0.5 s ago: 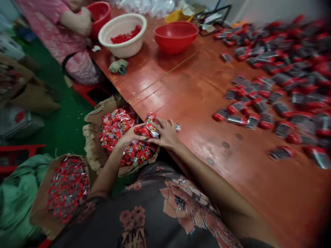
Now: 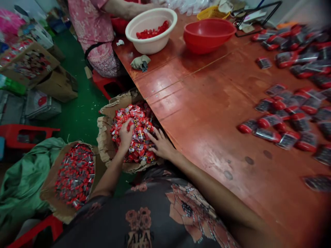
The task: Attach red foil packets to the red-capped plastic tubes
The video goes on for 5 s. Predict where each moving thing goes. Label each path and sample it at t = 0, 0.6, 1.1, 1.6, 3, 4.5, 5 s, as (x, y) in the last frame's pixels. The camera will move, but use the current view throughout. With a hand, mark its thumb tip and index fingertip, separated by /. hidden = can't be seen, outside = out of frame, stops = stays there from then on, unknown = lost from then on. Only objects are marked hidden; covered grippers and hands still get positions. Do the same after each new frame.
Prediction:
bunch of red foil packets: hidden hidden hidden hidden (264, 180) (264, 167) (274, 168)
red-capped plastic tube: hidden hidden hidden hidden (292, 198) (299, 200) (298, 200)
left hand: (133, 126)/(131, 120) (144, 116)/(147, 110) (138, 121)/(139, 113) (145, 125)/(146, 119) (287, 198)/(277, 189) (284, 167)/(277, 166) (300, 173)/(287, 169)
right hand: (149, 149)/(147, 133) (155, 137)/(148, 130) (154, 146)/(145, 138) (230, 129)/(235, 119) (279, 200)/(293, 191) (287, 197)/(303, 191) (290, 199)/(303, 191)

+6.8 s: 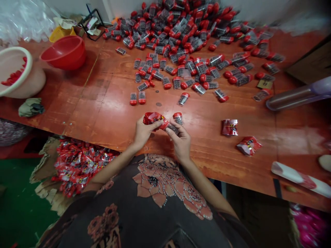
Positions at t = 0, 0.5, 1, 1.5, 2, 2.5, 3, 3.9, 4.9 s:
bunch of red foil packets: (152, 119) (153, 119) (152, 121) (154, 122) (154, 124) (153, 124) (150, 126) (162, 127) (151, 122)
red-capped plastic tube: (169, 127) (167, 127) (167, 127) (166, 127) (165, 130) (163, 128) (162, 129) hidden (163, 136)
left hand: (163, 121)/(159, 118) (164, 125)/(160, 119) (161, 121)/(157, 121) (162, 125)/(158, 121) (165, 132)/(160, 130) (162, 129)/(158, 127) (157, 126)/(154, 125) (171, 131)/(168, 124) (155, 116)/(154, 115)
right hand: (168, 129)/(168, 121) (163, 131)/(165, 126) (163, 132)/(166, 123) (167, 132)/(166, 123) (163, 134)/(167, 128) (163, 135)/(163, 124) (163, 135)/(164, 130) unknown

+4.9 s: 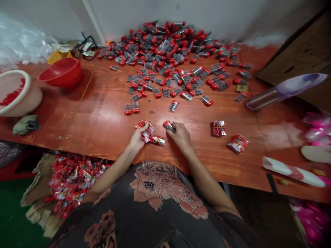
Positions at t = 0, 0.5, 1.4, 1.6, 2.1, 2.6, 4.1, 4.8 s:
red-capped plastic tube: (170, 127) (161, 131) (163, 135) (164, 135) (163, 134) (162, 134) (160, 132) (159, 132)
left hand: (149, 124)/(147, 123) (150, 123)/(148, 124) (158, 131)/(153, 129) (158, 131)/(153, 129) (158, 131)/(153, 129) (158, 130)/(154, 129) (159, 134)/(156, 132) (156, 131)/(154, 133)
right hand: (168, 131)/(169, 125) (160, 136)/(163, 130) (161, 139)/(162, 131) (162, 139)/(162, 132) (161, 137)/(162, 131) (161, 138)/(161, 131) (163, 138)/(165, 136) (165, 137)/(165, 137)

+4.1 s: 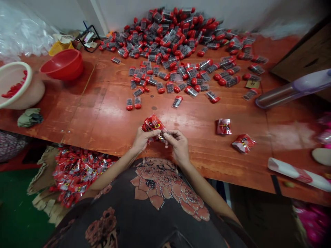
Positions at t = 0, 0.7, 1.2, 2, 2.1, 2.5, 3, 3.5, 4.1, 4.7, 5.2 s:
red-capped plastic tube: (162, 129) (161, 129) (160, 132) (161, 126) (161, 126) (161, 128) (161, 131) (162, 131) (163, 132) (164, 126) (167, 134)
left hand: (161, 131)/(158, 128) (159, 127)/(156, 129) (161, 129)/(159, 130) (155, 125)/(154, 128) (159, 127)/(155, 129) (161, 130)/(154, 127) (165, 132)/(159, 132) (159, 131)/(155, 130) (161, 133)/(158, 131) (159, 126)/(159, 122) (154, 118)/(154, 119)
right hand: (165, 135)/(167, 133) (167, 133)/(168, 133) (163, 137)/(166, 134) (167, 134)/(169, 133) (167, 134)/(168, 134) (164, 136)/(168, 134) (163, 138)/(166, 135) (164, 138)/(167, 132) (165, 137)/(165, 133) (160, 127)/(159, 121) (174, 105)/(171, 102)

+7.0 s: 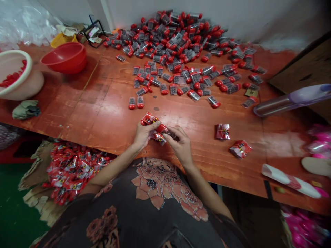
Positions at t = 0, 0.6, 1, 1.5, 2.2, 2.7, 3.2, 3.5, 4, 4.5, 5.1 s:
bunch of red foil packets: (149, 122) (153, 124) (152, 124) (155, 124) (155, 126) (153, 126) (149, 129) (144, 125) (129, 122) (140, 124) (148, 127)
red-capped plastic tube: (167, 132) (167, 130) (169, 129) (172, 130) (168, 130) (167, 130) (175, 129) stops
red-capped plastic tube: (140, 102) (140, 102) (140, 102) (140, 102) (140, 102) (140, 102) (140, 102) (140, 102) (140, 106) (160, 120) (165, 125)
left hand: (160, 122)/(156, 122) (164, 130)/(161, 126) (165, 131)/(160, 126) (162, 126)/(158, 125) (165, 133)/(162, 129) (162, 129)/(159, 128) (155, 123)/(155, 121) (151, 123)/(148, 121) (132, 117)/(130, 116) (145, 119)/(144, 118) (155, 118)/(153, 120)
right hand: (166, 134)/(164, 126) (167, 134)/(168, 126) (167, 134)/(167, 127) (169, 134)/(169, 127) (167, 135)/(168, 128) (165, 134)/(166, 124) (176, 130)/(177, 127) (153, 123)/(150, 119) (142, 108)/(137, 105) (162, 120)/(160, 116) (167, 129)/(166, 121)

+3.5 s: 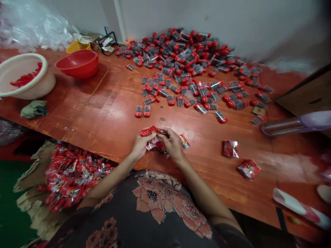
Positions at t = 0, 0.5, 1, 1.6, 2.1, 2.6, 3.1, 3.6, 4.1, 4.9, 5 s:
bunch of red foil packets: (151, 135) (135, 130) (146, 134) (155, 138) (156, 134) (155, 135) (154, 135) (155, 137) (154, 136) (152, 138) (154, 141)
red-capped plastic tube: (147, 111) (146, 114) (167, 132) (173, 139) (169, 140) (170, 143) (170, 143) (170, 143) (166, 144) (165, 146) (167, 147)
left hand: (158, 134)/(154, 131) (139, 126)/(137, 125) (152, 129)/(151, 128) (162, 130)/(160, 131) (167, 136)/(162, 127) (167, 137)/(161, 128) (165, 136)/(160, 129) (169, 141)/(163, 131) (163, 136)/(159, 135) (164, 135)/(158, 139) (165, 137)/(159, 140)
right hand: (159, 134)/(157, 130) (149, 116)/(144, 113) (170, 132)/(167, 127) (175, 142)/(174, 133) (171, 143)/(169, 137) (173, 146)/(169, 139) (173, 146)/(169, 140) (172, 147)/(168, 140) (170, 149)/(166, 138) (169, 151)/(166, 142) (170, 151)/(168, 143)

